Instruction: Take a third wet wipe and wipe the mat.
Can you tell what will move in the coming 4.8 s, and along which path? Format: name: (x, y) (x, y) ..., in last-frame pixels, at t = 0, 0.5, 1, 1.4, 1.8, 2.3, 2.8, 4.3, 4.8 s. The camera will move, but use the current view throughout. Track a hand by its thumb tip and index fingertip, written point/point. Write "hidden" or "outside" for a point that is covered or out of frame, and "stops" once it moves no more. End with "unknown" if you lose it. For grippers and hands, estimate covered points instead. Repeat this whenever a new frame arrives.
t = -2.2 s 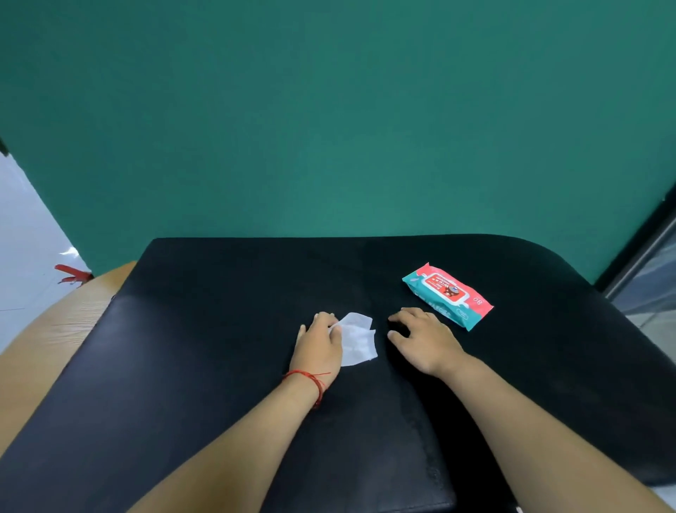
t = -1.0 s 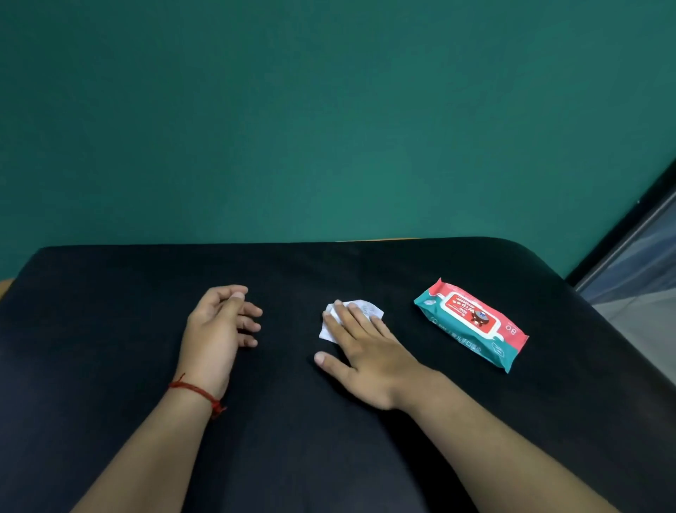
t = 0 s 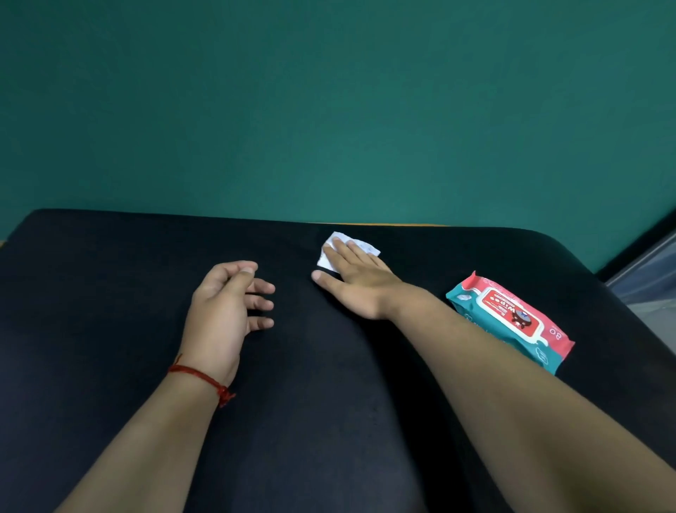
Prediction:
white wet wipe: (346, 252) (352, 232) (360, 282) (325, 268) (371, 325) (333, 311) (413, 370) outside (473, 481)
left hand: (246, 270)/(256, 265) (246, 268)/(257, 264) (232, 268)/(248, 278) (253, 279)/(219, 295) (251, 286)/(208, 294) (253, 279)/(234, 287) (251, 279)/(237, 285) (292, 323)/(258, 351) (26, 498)/(29, 449)
right hand: (317, 273)/(327, 244) (305, 240)/(334, 221) (326, 311)/(337, 271) (276, 295)/(305, 256) (336, 366)/(347, 311) (280, 357)/(311, 297) (377, 422)/(384, 352) outside/(337, 497) outside/(429, 437)

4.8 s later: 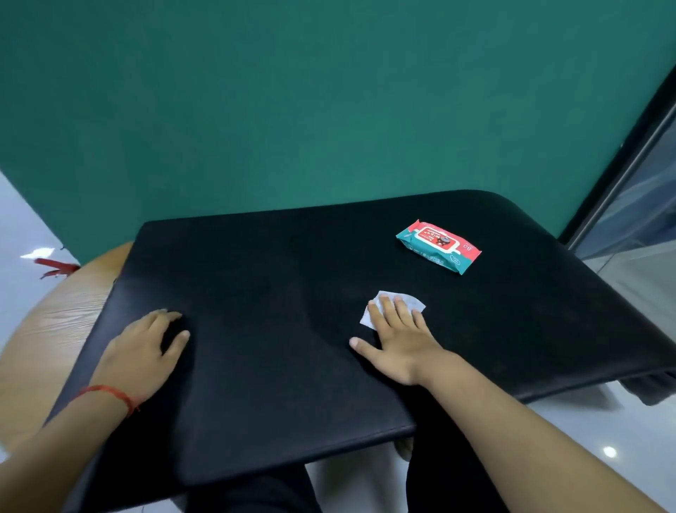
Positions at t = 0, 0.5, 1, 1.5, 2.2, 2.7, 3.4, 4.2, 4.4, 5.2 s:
white wet wipe: (392, 311) (378, 369) (343, 356) (428, 372) (436, 407) (339, 391) (273, 407) (258, 371) (221, 409) (235, 356)
right hand: (355, 339)/(373, 300) (351, 416)/(356, 358) (302, 407)/(320, 346) (392, 410)/(405, 355) (408, 456)/(410, 387) (292, 459)/(320, 377) (226, 487)/(252, 395) (214, 425)/(239, 361) (180, 483)/(198, 402) (192, 414)/(216, 349)

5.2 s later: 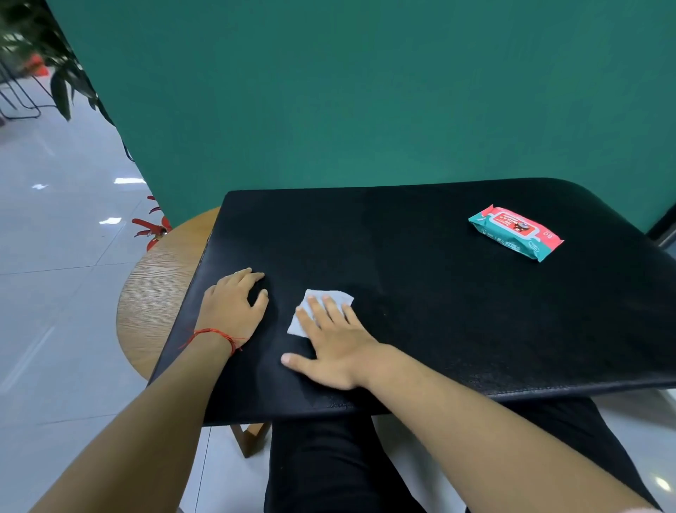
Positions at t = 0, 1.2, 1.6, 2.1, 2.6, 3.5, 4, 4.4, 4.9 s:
white wet wipe: (320, 312) (368, 263) (328, 252) (362, 244) (324, 244) (321, 230) (350, 203) (319, 214) (365, 192)
left hand: (262, 292)/(260, 276) (263, 273)/(258, 272) (262, 269)/(259, 255) (262, 270)/(258, 255) (263, 273)/(260, 255) (263, 271)/(260, 257) (264, 269)/(262, 255) (267, 263)/(261, 258) (278, 240)/(273, 229)
right hand: (286, 356)/(301, 305) (339, 283)/(351, 256) (296, 276)/(312, 246) (334, 260)/(345, 237) (299, 268)/(309, 238) (298, 249)/(306, 226) (322, 214)/(337, 198) (297, 230)/(304, 210) (334, 199)/(355, 186)

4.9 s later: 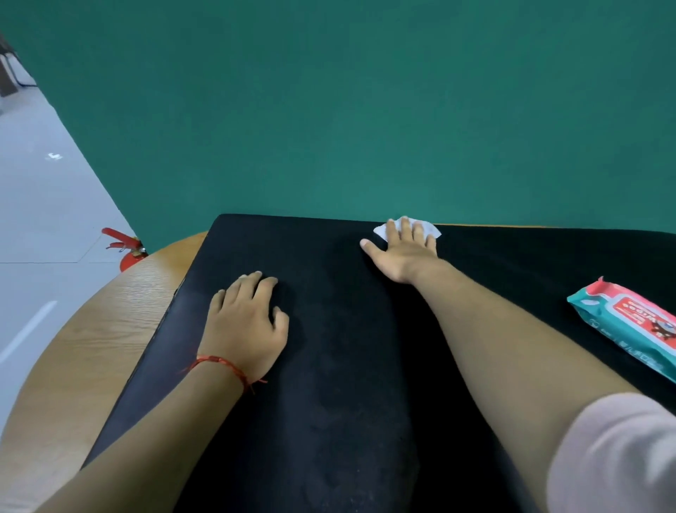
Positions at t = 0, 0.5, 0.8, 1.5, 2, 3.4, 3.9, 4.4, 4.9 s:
white wet wipe: (407, 231) (318, 227) (282, 236) (288, 228) (232, 228) (218, 288) (266, 282) (262, 277) (242, 254)
left hand: (275, 310)/(272, 284) (254, 303)/(256, 275) (226, 294)/(229, 267) (187, 276)/(199, 264) (181, 271)/(190, 262) (162, 275)/(178, 265) (150, 274)/(165, 262) stops
right hand: (364, 241)/(393, 221) (275, 246)/(302, 219) (242, 262)/(266, 230) (245, 248)/(272, 220) (184, 253)/(215, 223) (211, 313)/(203, 287) (252, 236)/(255, 247) (214, 292)/(244, 255) (208, 273)/(236, 239)

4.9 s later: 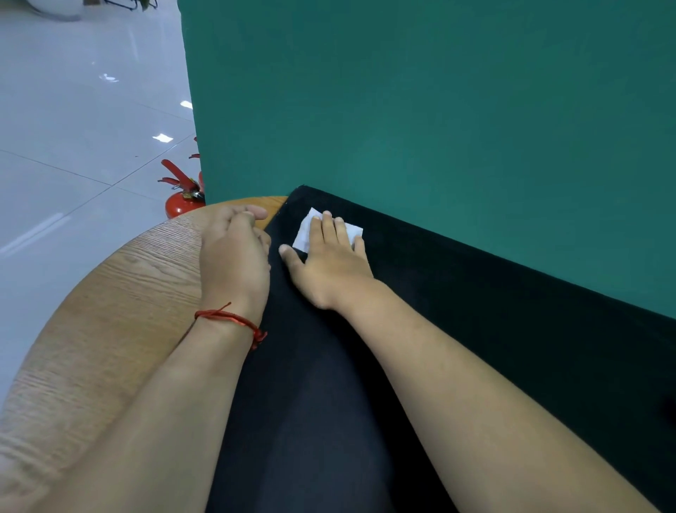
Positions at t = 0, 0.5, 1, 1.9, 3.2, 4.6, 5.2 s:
white wet wipe: (326, 234) (306, 212) (286, 290) (406, 305) (400, 314) (268, 285) (221, 414)
left hand: (241, 220)/(264, 213) (243, 224)/(264, 215) (227, 220)/(244, 208) (231, 220)/(253, 207) (260, 255)/(279, 259) (171, 508)/(187, 495) (164, 501)/outside
right hand: (288, 243)/(320, 215) (264, 221)/(289, 195) (251, 332)/(266, 269) (355, 325)/(390, 277) (353, 340)/(383, 288) (214, 315)/(244, 254) (186, 501)/(187, 389)

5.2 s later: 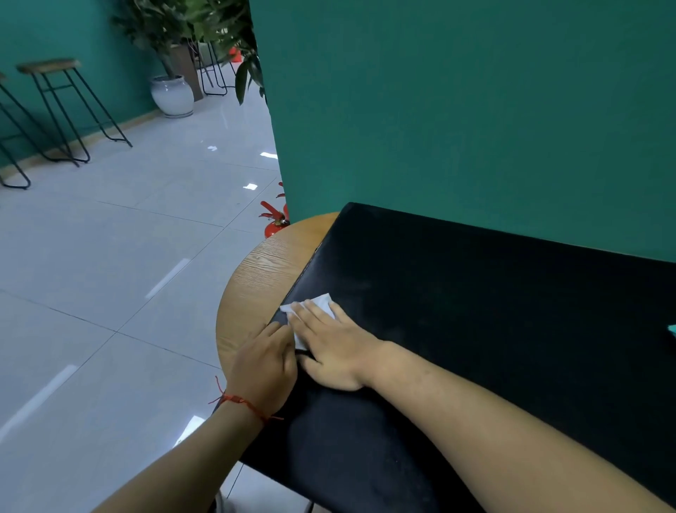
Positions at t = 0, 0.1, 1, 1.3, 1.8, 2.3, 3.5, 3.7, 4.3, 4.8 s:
white wet wipe: (309, 317) (302, 330) (343, 315) (349, 344) (450, 295) (387, 369) (383, 329) (369, 307) (290, 330) (335, 331)
left hand: (289, 343)/(291, 354) (285, 344)/(293, 354) (283, 346)/(282, 363) (283, 346)/(280, 363) (282, 344)/(280, 364) (282, 344)/(281, 364) (296, 344)/(295, 346) (298, 342)/(299, 345) (252, 347)/(255, 325) (249, 342)/(263, 338)
right hand: (297, 353)/(293, 309) (294, 371)/(284, 325) (315, 352)/(326, 303) (330, 382)/(330, 331) (416, 310)/(434, 281) (349, 414)/(369, 349) (349, 352)/(366, 311) (340, 326)/(354, 292) (264, 358)/(272, 317) (311, 354)/(319, 313)

